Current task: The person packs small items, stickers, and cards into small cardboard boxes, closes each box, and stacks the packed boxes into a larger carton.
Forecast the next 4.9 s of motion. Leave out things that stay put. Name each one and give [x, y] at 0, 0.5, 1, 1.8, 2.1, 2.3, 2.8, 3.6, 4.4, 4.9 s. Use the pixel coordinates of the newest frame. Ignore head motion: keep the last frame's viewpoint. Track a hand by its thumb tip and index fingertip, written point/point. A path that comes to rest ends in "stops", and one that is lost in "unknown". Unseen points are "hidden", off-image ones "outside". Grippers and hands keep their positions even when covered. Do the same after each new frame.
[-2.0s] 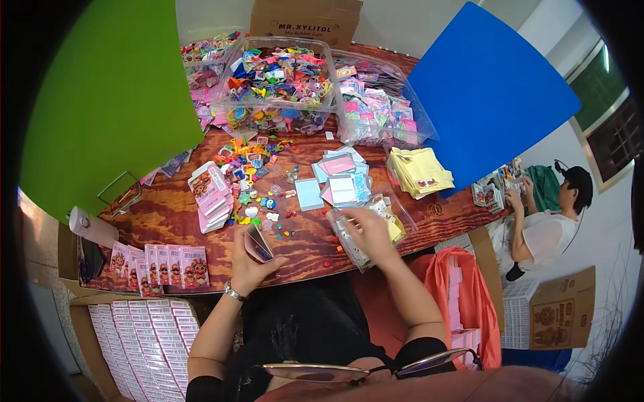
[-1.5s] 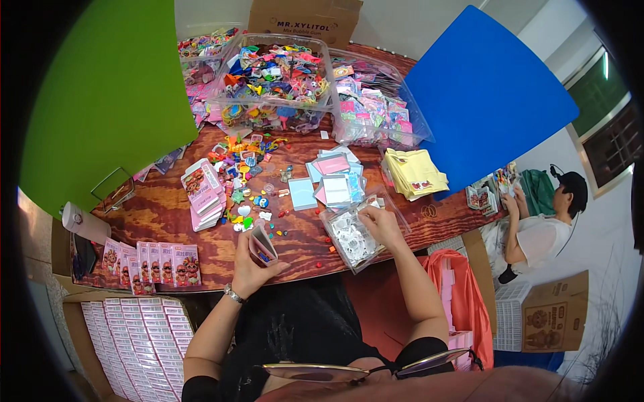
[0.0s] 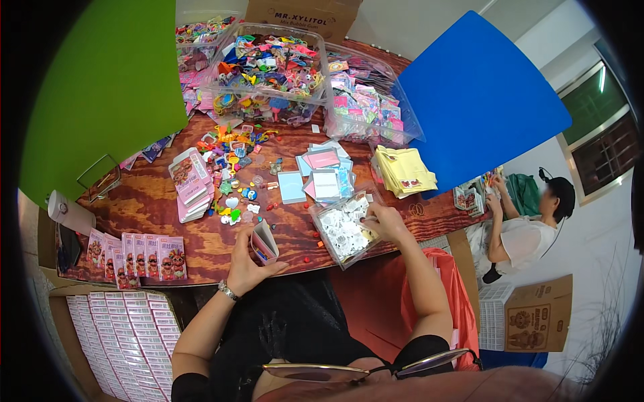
small pink printed box: [265, 242] [273, 243] [279, 240] [272, 233] [263, 230] [268, 228] [267, 233] [255, 240] [250, 241] [244, 240]
left hand: [283, 265]/[258, 230] [287, 262]/[262, 231] [294, 258]/[269, 228] [288, 244]/[261, 220] [283, 244]/[244, 207] [285, 246]/[250, 208] [271, 250]/[260, 227] [263, 250]/[247, 223] [266, 253]/[246, 222] [270, 246]/[242, 218]
right hand: [365, 224]/[367, 216] [362, 213]/[366, 208] [357, 215]/[359, 214] [280, 237]/[273, 220] [284, 241]/[281, 224] [278, 242]/[274, 223] [284, 240]/[282, 226] [272, 243]/[263, 231] [269, 238]/[252, 227] [260, 242]/[244, 228]

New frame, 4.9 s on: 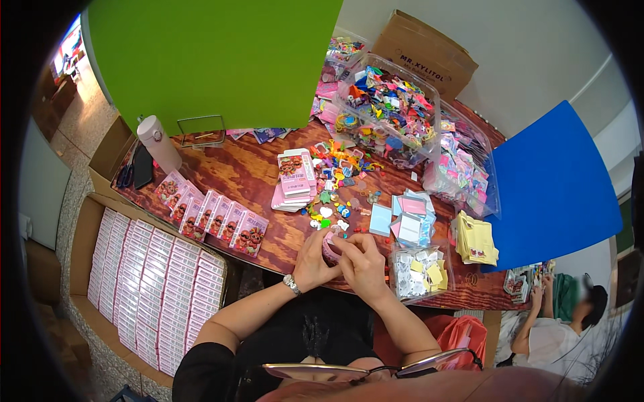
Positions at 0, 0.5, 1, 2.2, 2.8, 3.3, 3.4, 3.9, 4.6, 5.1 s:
small pink printed box: [331, 247] [331, 242] [322, 242] hidden [272, 244] stops
small pink printed box: [294, 170] [294, 170] [294, 170] [291, 208] [310, 223] [317, 236] [318, 234] [319, 234] [333, 234] [310, 238]
left hand: [345, 261]/[332, 228] [343, 257]/[323, 222] [332, 259]/[314, 221] [307, 220]/[287, 196] [318, 240]/[295, 207] [322, 247]/[317, 220] [324, 247]/[314, 215] [316, 249]/[306, 210] [328, 253]/[325, 214] [328, 258]/[314, 210]
right hand: [343, 255]/[337, 237] [348, 251]/[348, 230] [333, 251]/[329, 235] [313, 257]/[306, 245] [318, 243]/[324, 229] [333, 236]/[329, 225] [329, 238]/[327, 227] [332, 245]/[329, 233] [340, 244]/[342, 228] [350, 228]/[352, 207]

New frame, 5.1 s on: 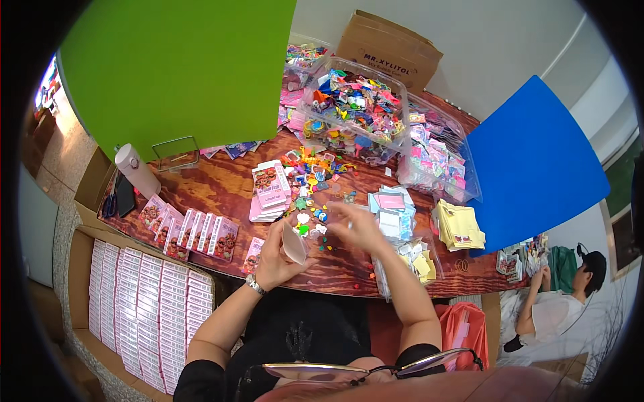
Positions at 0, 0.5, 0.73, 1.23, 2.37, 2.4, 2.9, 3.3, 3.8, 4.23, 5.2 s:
small pink printed box: [292, 245] [299, 234] [299, 230] [300, 241] [302, 238] [302, 238] [309, 244] [321, 245] [329, 253] stops
light blue card: [354, 221] [352, 221] [337, 208] [303, 235] [304, 232] [304, 232] [316, 236] [326, 240] [334, 249] stops
left hand: [311, 262]/[290, 218] [311, 254]/[288, 223] [308, 248]/[283, 223] [308, 255]/[286, 231] [308, 256]/[286, 226] [309, 256]/[286, 226] [319, 256]/[298, 228] [326, 266]/[309, 229] [332, 273]/[320, 236] stops
right hand: [329, 231]/[330, 211] [356, 219]/[358, 204] [356, 205]/[357, 191] [322, 231]/[316, 221] [331, 194]/[334, 185] [331, 194]/[333, 186] [317, 233]/[312, 221] [397, 244]/[398, 237] [390, 259]/[389, 253] stops

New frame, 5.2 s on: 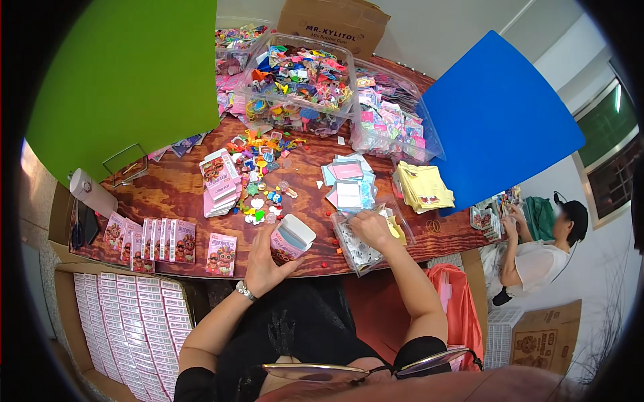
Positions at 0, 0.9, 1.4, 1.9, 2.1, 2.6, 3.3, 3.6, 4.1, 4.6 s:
small pink printed box: [221, 254] [221, 254] [221, 254] [221, 254] [221, 254] [221, 254] [221, 254] [221, 254] [212, 242] [191, 241]
small pink printed box: [291, 239] [294, 238] [283, 229] [285, 234] [279, 239] [275, 239] [264, 239] [262, 233] [242, 251] [216, 241]
left hand: [298, 260]/[277, 224] [300, 256]/[280, 226] [299, 252]/[264, 212] [297, 258]/[275, 231] [296, 258]/[266, 222] [291, 256]/[256, 212] [280, 254]/[240, 216] [267, 269]/[241, 229] [220, 264]/[204, 242] [162, 261]/[155, 252]
right hand: [354, 226]/[354, 224] [354, 219]/[357, 210] [300, 240]/[301, 222] [296, 237]/[297, 229] [292, 238]/[290, 231] [286, 234]/[281, 227] [279, 245]/[273, 227] [270, 244]/[259, 219] [255, 249]/[239, 240] [225, 241]/[215, 216]

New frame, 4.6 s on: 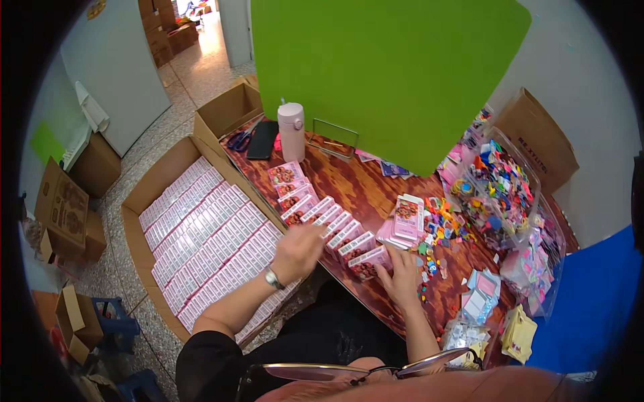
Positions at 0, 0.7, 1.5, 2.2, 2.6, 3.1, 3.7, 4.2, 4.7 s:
small pink printed box: [356, 245] [356, 245] [356, 245] [357, 249] [371, 266] [362, 259] [225, 180] hidden hidden
small pink printed box: [369, 261] [362, 262] [362, 262] [363, 259] [384, 271] [376, 263] [253, 170] [214, 181] [218, 187]
row of packed pink boxes: [312, 208] [317, 211] [318, 214] [329, 222] [331, 240] [325, 237] [196, 203] [189, 201] [200, 202]
left hand: [319, 239]/[322, 228] [291, 194]/[280, 164] [286, 195]/[280, 178] [306, 199]/[307, 190] [302, 219]/[298, 209] [305, 241]/[298, 212] [186, 229]/[175, 214] [175, 209]/[172, 220] [196, 212]/[182, 215]
right hand: [376, 267]/[386, 245] [373, 265]/[380, 247] [374, 266]/[381, 245] [367, 262]/[382, 244] [371, 286]/[392, 267] [363, 278]/[382, 261] [258, 185]/[260, 163] [208, 180]/[210, 164] [218, 192]/[219, 177]

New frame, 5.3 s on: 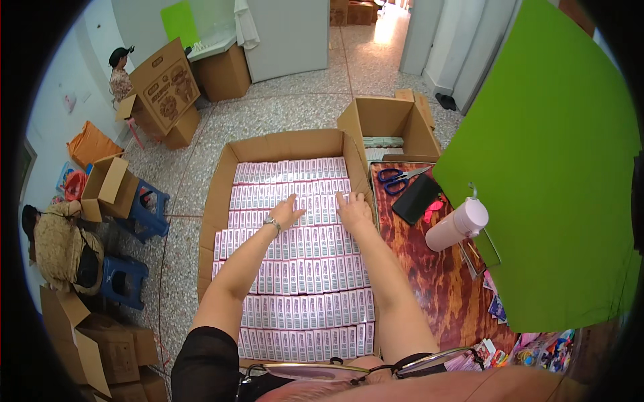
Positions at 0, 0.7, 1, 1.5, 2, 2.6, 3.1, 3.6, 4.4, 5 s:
small pink printed box: [473, 357] [473, 357] [474, 352] [473, 365] [468, 379] outside outside outside outside outside
left hand: [303, 211]/[292, 195] [292, 181]/[279, 166] [313, 196]/[301, 175] [460, 374]/[467, 349] outside/[470, 370] outside outside outside/[459, 398] outside/[444, 401] outside/[445, 396]
right hand: [339, 210]/[339, 193] [420, 351]/[431, 337] [467, 364]/[478, 367] [471, 378]/[471, 381] outside outside outside outside outside outside

